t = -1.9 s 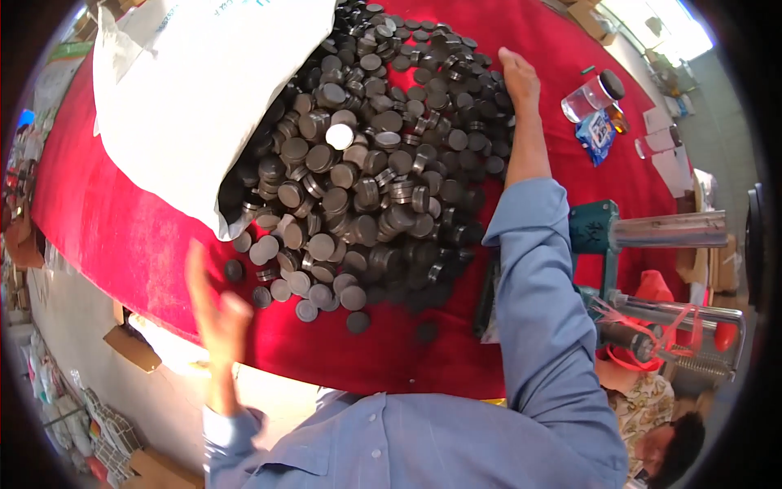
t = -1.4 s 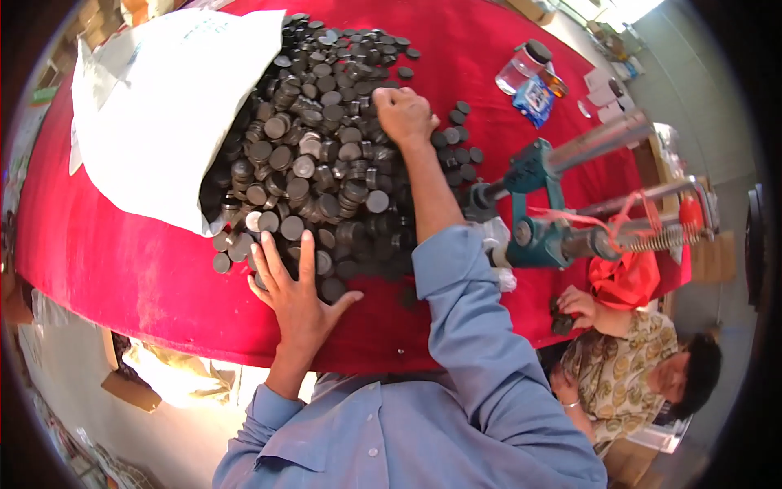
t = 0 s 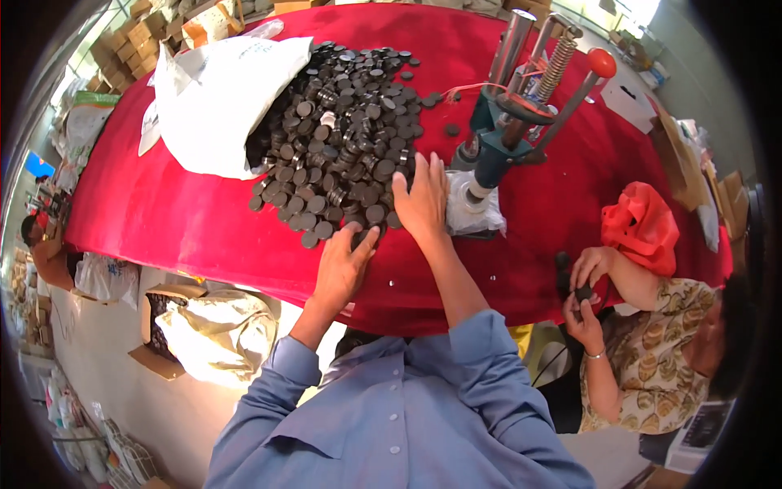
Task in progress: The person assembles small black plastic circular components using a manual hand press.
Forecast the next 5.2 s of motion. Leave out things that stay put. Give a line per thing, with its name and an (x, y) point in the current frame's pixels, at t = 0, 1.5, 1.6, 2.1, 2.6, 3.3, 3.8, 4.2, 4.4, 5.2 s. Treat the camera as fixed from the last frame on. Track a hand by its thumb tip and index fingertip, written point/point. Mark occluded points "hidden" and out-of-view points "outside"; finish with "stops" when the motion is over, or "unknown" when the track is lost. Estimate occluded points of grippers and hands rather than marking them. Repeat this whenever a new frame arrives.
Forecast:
metal press lever with red knob: (571, 106) (584, 122) (583, 132) (558, 217) (588, 135) (573, 184) (556, 207) (586, 148) (583, 159) (579, 179)
pile of black plastic discs: (342, 141) (384, 128) stops
black plastic disc: (359, 241) (455, 213) (441, 218) hidden hidden hidden hidden hidden hidden hidden
black plastic disc: hidden hidden hidden (405, 244) (461, 205) (454, 209) hidden hidden hidden hidden
black plastic disc: hidden (434, 180) (434, 180) (434, 180) (434, 180) (434, 180) (429, 190) (463, 203) (465, 203) hidden
left hand: (371, 255)/(376, 230) (474, 215)/(460, 180) (459, 218)/(452, 187) (411, 259)/(421, 239) (462, 215)/(450, 179) (470, 217)/(458, 180) (432, 200)/(433, 177) (478, 214)/(463, 171) (479, 214)/(464, 170) (438, 225)/(432, 188)
right hand: (392, 175)/(415, 151) (625, 84)/(598, 60) (645, 133)/(616, 104) (581, 299)/(568, 285) (641, 120)/(613, 120) (620, 237)/(604, 228) (580, 291)/(573, 274) (635, 158)/(618, 147) (634, 180)/(619, 170) (611, 218)/(608, 208)

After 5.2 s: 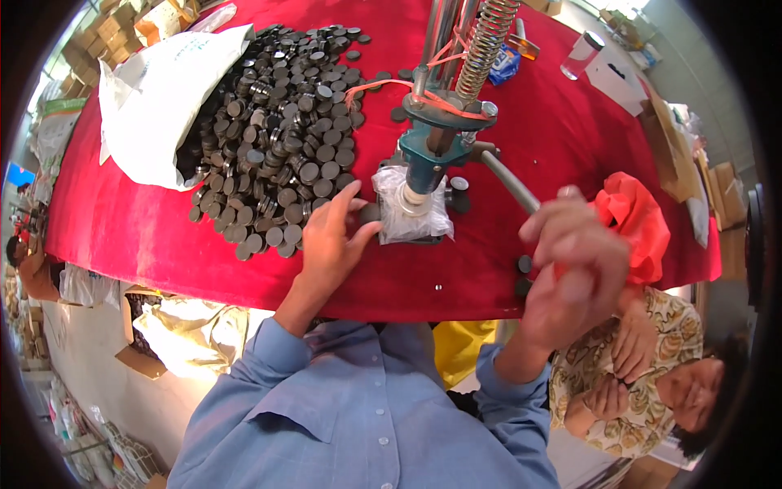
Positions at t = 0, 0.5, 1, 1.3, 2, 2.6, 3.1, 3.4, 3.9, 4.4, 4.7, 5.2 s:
metal press lever with red knob: (524, 198) (531, 142) (528, 140) (521, 186) (498, 227) (506, 214) (535, 151) (526, 185) (495, 216) (511, 222) (540, 173) (527, 139)
black plastic disc: (369, 213) (396, 202) (398, 202) (390, 209) hidden hidden hidden hidden hidden hidden hidden hidden
black plastic disc: hidden hidden hidden hidden hidden hidden hidden hidden hidden (348, 192) (353, 201) (390, 200)
left hand: (372, 227)/(361, 188) (406, 214)/(383, 167) (420, 210)/(396, 160) (410, 215)/(392, 168) (356, 214)/(357, 190) (344, 259)/(353, 231) (405, 214)/(389, 172) (414, 213)/(396, 169) (339, 196)/(343, 176) (349, 201)/(349, 187) (362, 206)/(353, 193) (408, 208)/(394, 173)
right hand: (564, 263)/(563, 245) (612, 108)/(583, 98) (611, 103)/(584, 86) (594, 261)/(582, 221) (496, 351)/(501, 324) (509, 342)/(519, 308) (599, 135)/(587, 121) (580, 219)/(574, 211) (490, 348)/(498, 314) (507, 325)/(512, 304) (576, 180)/(576, 168) (581, 102)/(568, 93)

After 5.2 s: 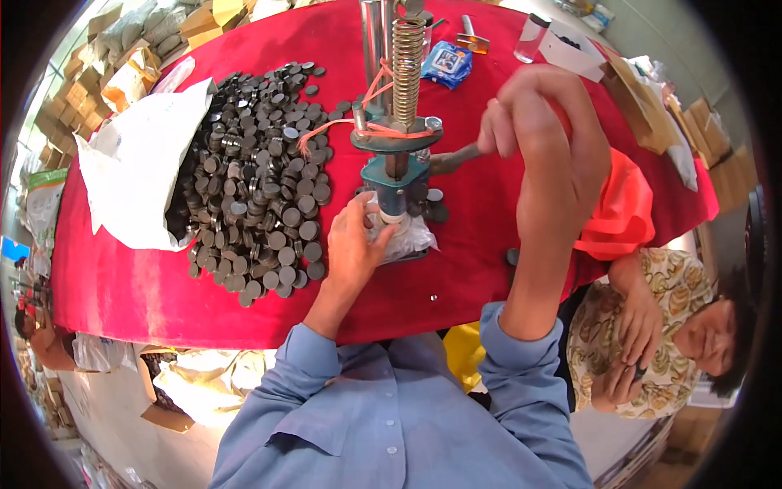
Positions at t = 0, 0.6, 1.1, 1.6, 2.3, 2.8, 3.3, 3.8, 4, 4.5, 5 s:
metal press lever with red knob: (474, 150) (471, 225) (486, 177) (471, 134) (470, 231) (477, 168) (477, 145) (479, 145) (474, 147) (472, 213) (473, 220)
black plastic disc: hidden (314, 255) (314, 255) (380, 224) hidden hidden hidden hidden hidden hidden hidden
black plastic disc: hidden hidden hidden hidden (359, 259) (381, 226) (371, 229) (379, 221) (383, 220) hidden hidden
left hand: (393, 228)/(372, 198) (330, 288)/(324, 265) (336, 276)/(328, 253) (404, 227)/(363, 185) (362, 266)/(354, 244) (398, 236)/(368, 198) (386, 239)/(369, 214) (402, 225)/(373, 190) (403, 220)/(377, 189) (396, 235)/(369, 201) (400, 228)/(376, 192)
right hand: (518, 100)/(505, 94) (490, 333)/(494, 313) (542, 169)/(537, 159) (517, 50)/(497, 56) (481, 347)/(490, 322) (535, 130)/(527, 126) (528, 81)/(513, 75) (540, 79)/(513, 73) (533, 81)/(513, 74) (530, 301)/(529, 262) (512, 326)/(516, 282)

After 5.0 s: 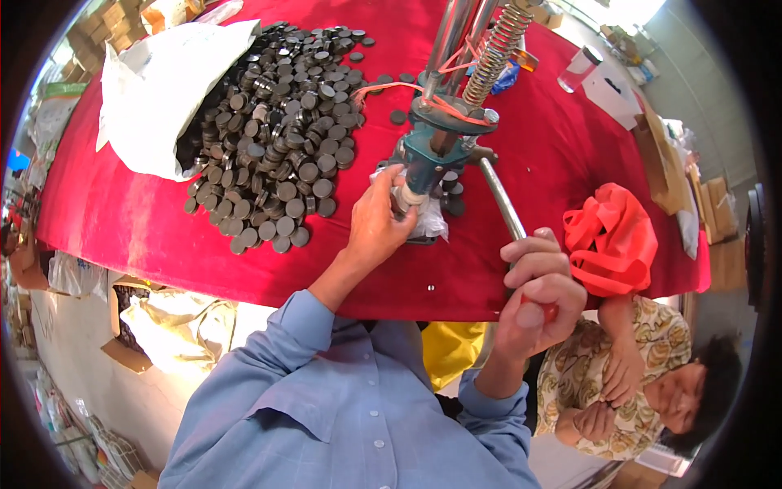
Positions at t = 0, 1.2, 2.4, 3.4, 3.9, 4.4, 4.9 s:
metal press lever with red knob: (507, 210) (524, 166) (495, 215) (511, 193) (515, 197) (527, 155) (497, 214)
black plastic disc: hidden hidden hidden hidden (352, 206) (401, 199) hidden
left hand: (412, 211)/(398, 169) (329, 225)/(332, 206) (332, 204)/(333, 182) (373, 201)/(366, 177) (360, 212)/(353, 191) (420, 212)/(404, 169) (352, 170)/(355, 158)
right hand: (525, 323)/(533, 283) (582, 164)/(581, 154) (488, 332)/(511, 307) (548, 253)/(557, 258) (537, 282)/(555, 254) (585, 138)/(581, 129) (485, 323)/(510, 301)

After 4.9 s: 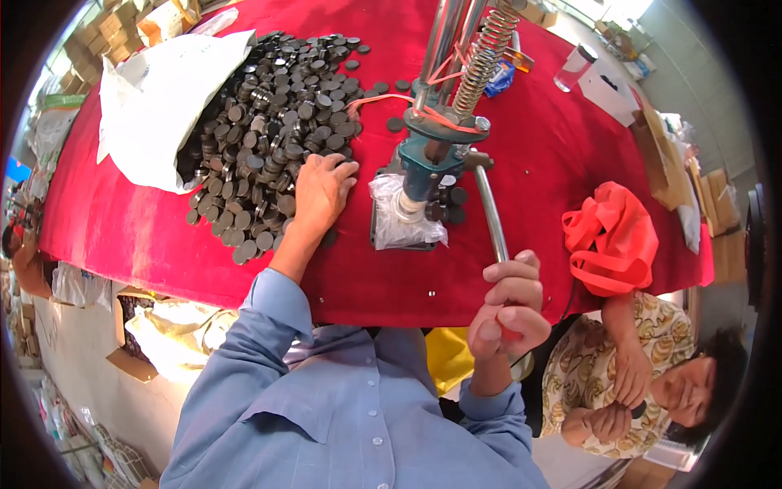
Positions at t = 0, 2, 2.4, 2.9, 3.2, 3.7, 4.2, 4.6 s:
metal press lever with red knob: (494, 222) (490, 222) (524, 175) (501, 210) (495, 219) (524, 154) (526, 147) (504, 227)
black plastic disc: (328, 237) (315, 239) (385, 217) hidden hidden hidden hidden hidden
black plastic disc: hidden hidden hidden hidden (301, 253) (318, 250) (393, 210) hidden
left hand: (351, 179)/(354, 167) (331, 252)/(331, 239) (386, 228)/(376, 193) (376, 232)/(368, 205) (309, 270)/(311, 251) (328, 258)/(320, 240) (416, 217)/(398, 178) (392, 230)/(382, 204)
right hand: (483, 331)/(508, 309) (476, 321)/(498, 322) (558, 175)/(574, 168) (500, 293)/(523, 290) (485, 337)/(506, 312) (566, 121)/(570, 112) (573, 99)/(564, 90) (483, 318)/(501, 303)

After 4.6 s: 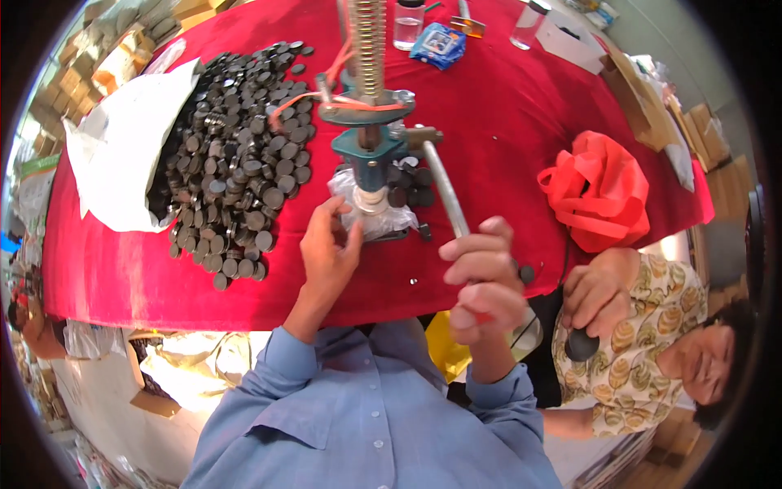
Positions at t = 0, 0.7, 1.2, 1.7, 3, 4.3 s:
metal press lever with red knob: (450, 202) (445, 166) (437, 74) (440, 58) stops
black plastic disc with shiny rim: (582, 345) (612, 340) (525, 319) (178, 283) (369, 249) (447, 262)
left hand: (357, 225)/(340, 202) (566, 325)/(585, 290) (480, 287)/(486, 274) (202, 286)/(188, 256) (372, 262)/(360, 221) (427, 274)/(422, 246)
right hand: (445, 303)/(463, 284) (428, 219)/(455, 203) outside (257, 256)/(245, 211) (381, 257)/(396, 235) (439, 269)/(455, 250)

